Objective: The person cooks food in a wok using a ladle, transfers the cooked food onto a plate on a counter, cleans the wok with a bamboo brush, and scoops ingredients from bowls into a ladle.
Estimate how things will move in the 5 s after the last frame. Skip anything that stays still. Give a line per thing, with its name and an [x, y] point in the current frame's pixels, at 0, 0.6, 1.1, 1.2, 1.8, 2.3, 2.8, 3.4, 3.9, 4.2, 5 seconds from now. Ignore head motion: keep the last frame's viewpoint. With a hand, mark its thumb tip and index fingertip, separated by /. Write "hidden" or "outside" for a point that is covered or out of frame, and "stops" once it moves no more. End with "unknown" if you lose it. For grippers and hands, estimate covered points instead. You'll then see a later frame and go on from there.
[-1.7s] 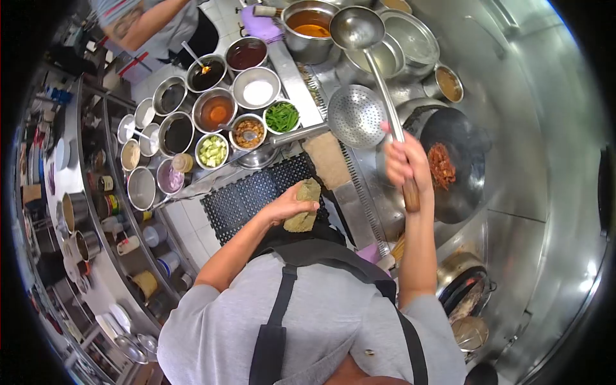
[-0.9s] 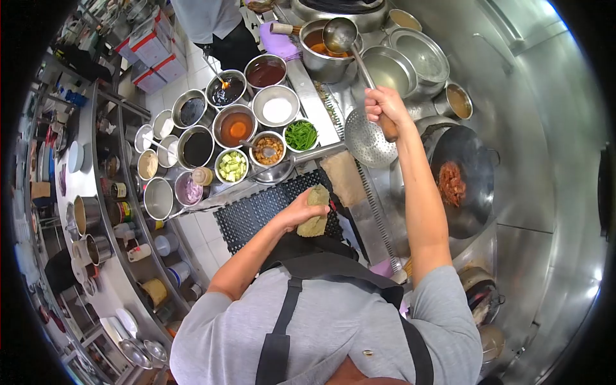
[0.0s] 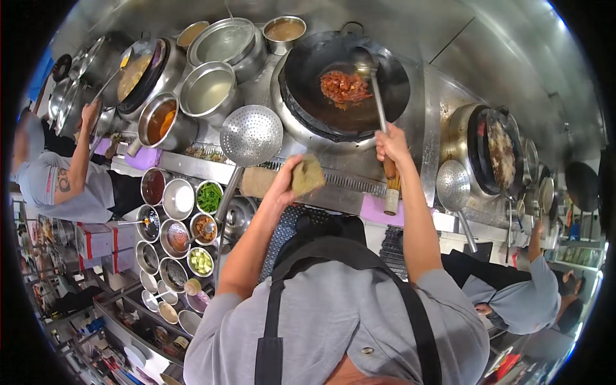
long steel ladle with wooden handle: [376, 96] [380, 142] [379, 132] [377, 130] [377, 131] [377, 128] [416, 155] [356, 155] [384, 152] [388, 151] [368, 147]
black wok with loop handles: [346, 83] [347, 91] [348, 106] [350, 99] [345, 102] [348, 95] [345, 99] [342, 103] [343, 83] [338, 90] [338, 90]
olive-green cloth: [307, 176] [340, 150] [323, 185] [329, 173] [327, 184] [330, 170] [318, 162] [315, 170] [324, 144] [273, 180] [272, 187]
reddish-brown meat pieces: [345, 88] [349, 94] [361, 65] [360, 74] [355, 72] [352, 76] [342, 97] [337, 114] [371, 111] [369, 109] [330, 106]
left hand: [299, 155]/[313, 161] [343, 136]/[347, 135] [326, 170]/[330, 164] [331, 158]/[335, 153] [329, 169]/[334, 164] [331, 157]/[335, 153] [321, 147]/[326, 143] [318, 151]/[322, 151] [333, 130]/[321, 125] [278, 194]/[266, 169] [352, 226]/[353, 217]
right hand: [378, 136]/[377, 130] [398, 212]/[399, 188] [387, 188]/[395, 167] [390, 192]/[397, 171] [391, 192]/[399, 170] [391, 184]/[397, 164] [403, 218]/[414, 198] [372, 175]/[360, 173] [402, 183]/[389, 179] [409, 181]/[395, 179] [417, 192]/[399, 186]

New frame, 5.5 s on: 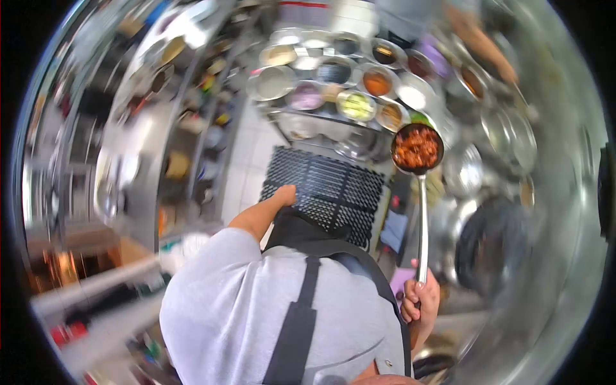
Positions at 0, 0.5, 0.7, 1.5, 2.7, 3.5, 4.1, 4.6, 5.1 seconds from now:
long steel ladle with wooden handle: [423, 207] [197, 148] [153, 142] [113, 157] [124, 161] [114, 145] [209, 155] [359, 195] [487, 283]
reddish-brown meat pieces: [417, 148] [187, 127] [150, 133] [119, 169] [126, 167] [126, 167] [126, 167] hidden hidden
left hand: [292, 197]/[291, 193] [114, 181]/[116, 181] [65, 195]/[65, 193] [183, 214]/[183, 213] [149, 210]/[153, 206] [129, 187]/[131, 185] [204, 190]/[208, 189] [248, 183]/[250, 184] [340, 160]/[341, 161]
right hand: [422, 280]/[415, 263] [217, 178]/[225, 173] [168, 155]/[177, 154] [123, 152]/[126, 153] [137, 166]/[132, 157] [117, 165]/[127, 158] [227, 208]/[239, 193] [314, 261]/[322, 249] [430, 306]/[443, 299]

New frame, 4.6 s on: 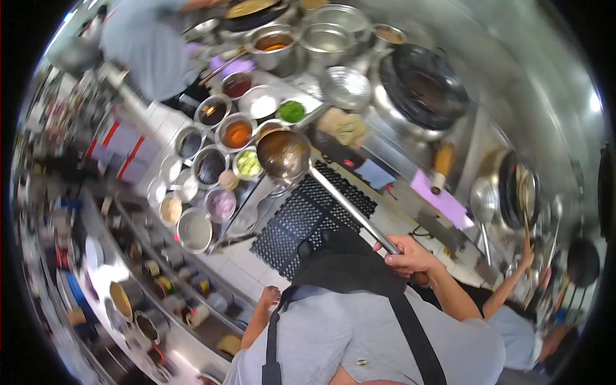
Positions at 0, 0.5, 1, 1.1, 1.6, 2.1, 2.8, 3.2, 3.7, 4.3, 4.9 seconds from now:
long steel ladle with wooden handle: [342, 199] [461, 106] [420, 27] [407, 25] [389, 17] [390, 20] [442, 83] [406, 32] [378, 22] [454, 87] [443, 90]
left hand: [279, 289]/[281, 288] [293, 198]/[294, 197] [352, 136]/[354, 116] [352, 132]/[355, 115] [350, 130]/[355, 115] [351, 137]/[354, 118] [343, 174]/[342, 165] [331, 164]/[328, 159] [351, 121]/[346, 123] [432, 114]/[426, 112] [429, 96]/[428, 97]
right hand: [387, 262]/[377, 250] [462, 167]/[459, 153] [429, 49]/[428, 49] [414, 43]/[413, 44] [397, 38]/[397, 38] [393, 30]/[389, 29] [454, 117]/[448, 113] [419, 58]/[415, 57] [391, 30]/[381, 30] [456, 103]/[452, 100] [393, 207]/[394, 210]

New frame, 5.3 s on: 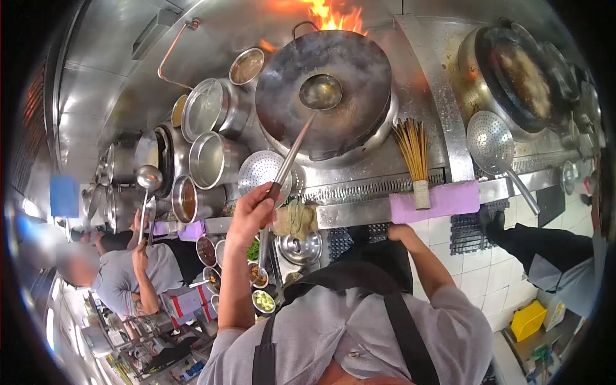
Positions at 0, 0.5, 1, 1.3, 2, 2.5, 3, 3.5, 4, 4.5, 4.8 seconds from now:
long steel ladle with wooden handle: [299, 140] [280, 143] [267, 128] [261, 136] [266, 141] [315, 139] [412, 167] [423, 179] [426, 161] stops
bamboo wok brush: [415, 162] [430, 149] [312, 100] [341, 81] [315, 109] [401, 79] [298, 88] [304, 100] [309, 103] [306, 95] [334, 75]
left hand: [270, 202]/[272, 186] [238, 188]/[237, 172] [221, 167]/[220, 157] [205, 192]/[206, 182] [236, 200]/[237, 202] [300, 226]/[301, 210] [383, 228]/[379, 201] [403, 236]/[407, 222] [340, 154]/[337, 152] [334, 150]/[330, 155] [345, 153]/[340, 156]
right hand: [387, 229]/[390, 222] [436, 186]/[443, 156] [335, 120]/[328, 107] [372, 112]/[361, 78] [336, 122]/[341, 118] [439, 112]/[434, 78] [319, 96]/[315, 86] [327, 116]/[324, 103] [328, 115]/[323, 98] [328, 110]/[321, 93] [355, 89]/[345, 76]

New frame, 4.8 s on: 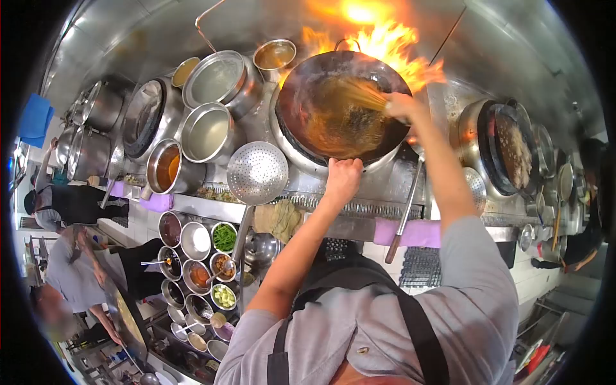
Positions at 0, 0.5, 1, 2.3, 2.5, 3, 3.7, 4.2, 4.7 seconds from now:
long steel ladle with wooden handle: [413, 190] [413, 190] [413, 190] [413, 190] [413, 190] [413, 190] [290, 105] [204, 100] [357, 44]
black wok with loop handles: [345, 106] [346, 107] [346, 107] [354, 132] [355, 123] [341, 119] [344, 108] stops
bamboo wok brush: [371, 98] [385, 74] [385, 138] [419, 152] [351, 198] [402, 197] [379, 236] stops
left hand: [360, 169]/[356, 171] [294, 255]/[295, 253] [327, 202]/[334, 201] [339, 165]/[326, 181] [343, 169]/[331, 182] [309, 160]/[308, 172] [288, 276]/[283, 261] [292, 310]/[291, 305] [281, 282]/[279, 279]
right hand: [383, 117]/[375, 103] [405, 98]/[396, 74] [409, 146]/[396, 128] [413, 146]/[410, 139] [349, 189]/[351, 169] [397, 220]/[405, 208] [351, 171]/[346, 155] [233, 77]/[226, 89] [368, 47]/[374, 52]

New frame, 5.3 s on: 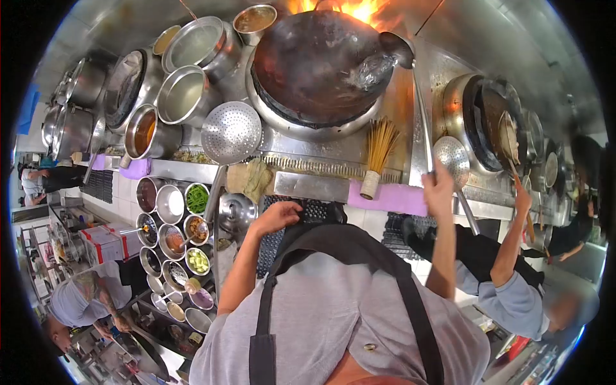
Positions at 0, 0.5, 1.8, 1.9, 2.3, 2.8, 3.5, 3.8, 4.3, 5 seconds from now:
long steel ladle with wooden handle: [421, 104] [400, 154] [399, 161] stops
black wok with loop handles: [321, 67] [321, 67] [321, 67] [321, 67] [321, 67] [321, 67] [318, 70] [303, 80] [313, 77] [304, 76]
bamboo wok brush: [378, 157] [378, 157] [336, 86] [357, 73] [359, 71] [373, 49] [421, 75] [376, 178] [349, 88] [325, 142]
left hand: [296, 219]/[298, 213] [260, 252]/[260, 249] [252, 245]/[253, 245] [248, 239]/[249, 237] [252, 252]/[254, 253] [250, 244]/[254, 249] [281, 100]/[280, 111] [228, 92]/[217, 108] [290, 133]/[278, 149] [261, 110]/[255, 125]
right hand: [424, 177]/[432, 159] [384, 190]/[399, 175] [356, 97]/[356, 91] [374, 78]/[372, 76] [373, 81]/[359, 72] [391, 66]/[380, 55] [426, 100]/[434, 84] [376, 209]/[392, 189] [331, 121]/[348, 100] [333, 172]/[333, 140]

